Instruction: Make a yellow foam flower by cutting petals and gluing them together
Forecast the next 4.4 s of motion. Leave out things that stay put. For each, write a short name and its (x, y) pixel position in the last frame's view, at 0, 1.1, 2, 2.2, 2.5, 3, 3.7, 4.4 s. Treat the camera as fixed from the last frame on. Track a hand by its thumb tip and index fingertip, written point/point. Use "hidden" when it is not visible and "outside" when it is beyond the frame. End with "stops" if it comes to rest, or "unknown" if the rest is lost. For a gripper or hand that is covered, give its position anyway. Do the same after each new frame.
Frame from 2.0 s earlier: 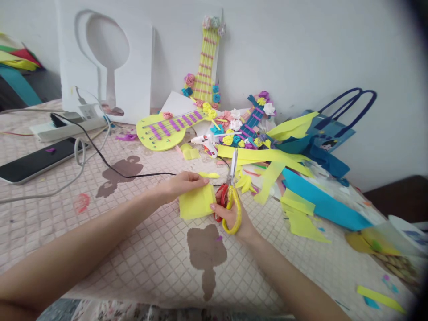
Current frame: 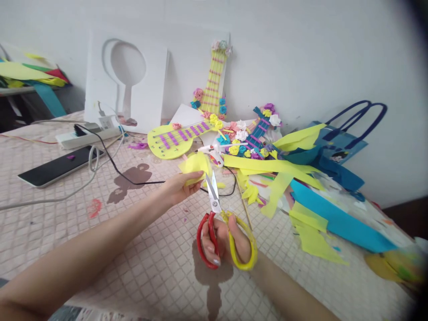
folded stack of yellow paper squares: (196, 166) (195, 166) (200, 170) (201, 171) (201, 171) (200, 169) (202, 172) (204, 173)
left hand: (204, 174)/(200, 171) (202, 172)/(200, 169) (209, 179)/(206, 175) (210, 180)/(207, 176) (210, 180)/(207, 176) (209, 179)/(205, 175) (212, 183)/(209, 177) (214, 185)/(210, 179)
right hand: (233, 214)/(209, 237) (232, 214)/(207, 236) (235, 213)/(209, 234) (235, 213)/(210, 233) (234, 213)/(215, 234) stops

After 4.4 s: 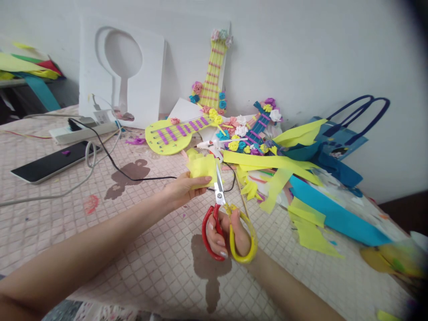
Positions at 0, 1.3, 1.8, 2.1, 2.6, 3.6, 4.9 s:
scissors with red and yellow handles: (223, 209) (225, 207) (226, 207) (227, 206) (242, 198) (248, 191) (266, 189)
folded stack of yellow paper squares: (203, 169) (206, 173) (207, 174) (209, 176) (208, 182) hidden (210, 206)
left hand: (213, 180)/(208, 174) (215, 185)/(212, 179) (216, 187)/(212, 180) (218, 189)/(214, 182) (214, 191)/(212, 184) unknown
right hand: (238, 208)/(215, 228) (241, 207)/(217, 226) (242, 207)/(218, 225) (243, 207)/(219, 225) (244, 203)/(229, 208) (240, 193)/(241, 201) (266, 196)/(270, 193)

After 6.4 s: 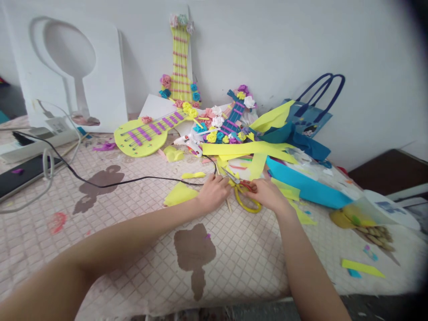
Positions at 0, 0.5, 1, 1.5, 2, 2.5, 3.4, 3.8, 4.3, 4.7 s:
single yellow paper square: hidden hidden (184, 191) (192, 188) (193, 191) (191, 205) stops
left hand: (229, 191)/(227, 191) (177, 178)/(178, 179) (173, 184)/(173, 184) (182, 210)/(185, 205) (181, 205)/(183, 200) (186, 214)/(185, 218) (181, 216)/(184, 217) (184, 213)/(184, 216) stops
right hand: (243, 192)/(250, 193) (216, 190)/(216, 191) (197, 193)/(202, 194) (205, 187)/(209, 180) (204, 202)/(202, 196) (202, 216)/(198, 216) (198, 219)/(197, 219) (197, 218)/(198, 217) (197, 216)/(198, 217) (198, 214)/(198, 216)

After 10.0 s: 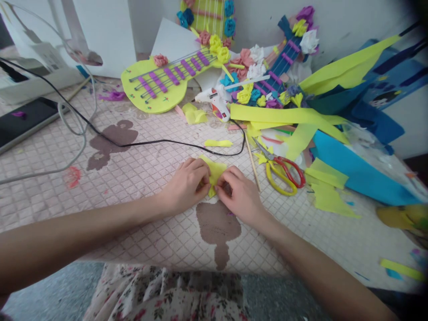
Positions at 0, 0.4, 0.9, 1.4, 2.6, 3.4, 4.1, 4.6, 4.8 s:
left hand: (207, 183)/(206, 187) (206, 184)/(206, 187) (209, 183)/(208, 186) (206, 190)/(209, 186) (207, 185)/(208, 186) (206, 183)/(207, 185) (207, 183)/(208, 183) (207, 188)/(209, 186) (209, 194)/(210, 186)

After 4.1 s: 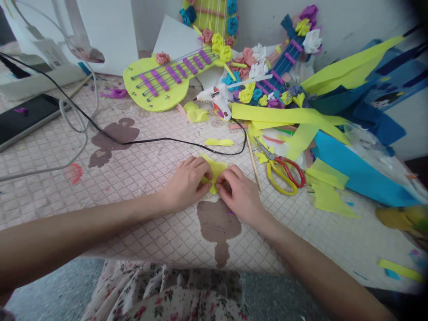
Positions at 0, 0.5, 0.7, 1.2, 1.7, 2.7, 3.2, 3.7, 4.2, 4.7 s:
single yellow paper square: (215, 172) (216, 172) (215, 173) (215, 172) (214, 173) (215, 173) (215, 174) (229, 151) (229, 165) (227, 173)
thin wooden toothpick: hidden hidden hidden hidden hidden hidden hidden (251, 150) (246, 154) (240, 160)
left hand: (208, 182)/(209, 181) (208, 186)/(210, 185) (210, 193)/(211, 185) (213, 204)/(211, 185) (202, 178)/(209, 177) (216, 188)/(211, 180) (218, 192)/(211, 175) (216, 158)/(211, 147) (216, 170)/(211, 169) (216, 170)/(213, 167)
right hand: (221, 184)/(219, 185) (218, 187)/(218, 186) (217, 190)/(218, 186) (214, 189)/(218, 186) (211, 191)/(218, 185) (229, 182)/(226, 180) (225, 169)/(230, 169) (249, 154)/(250, 158) (252, 152)/(239, 152) (235, 165)/(236, 156)

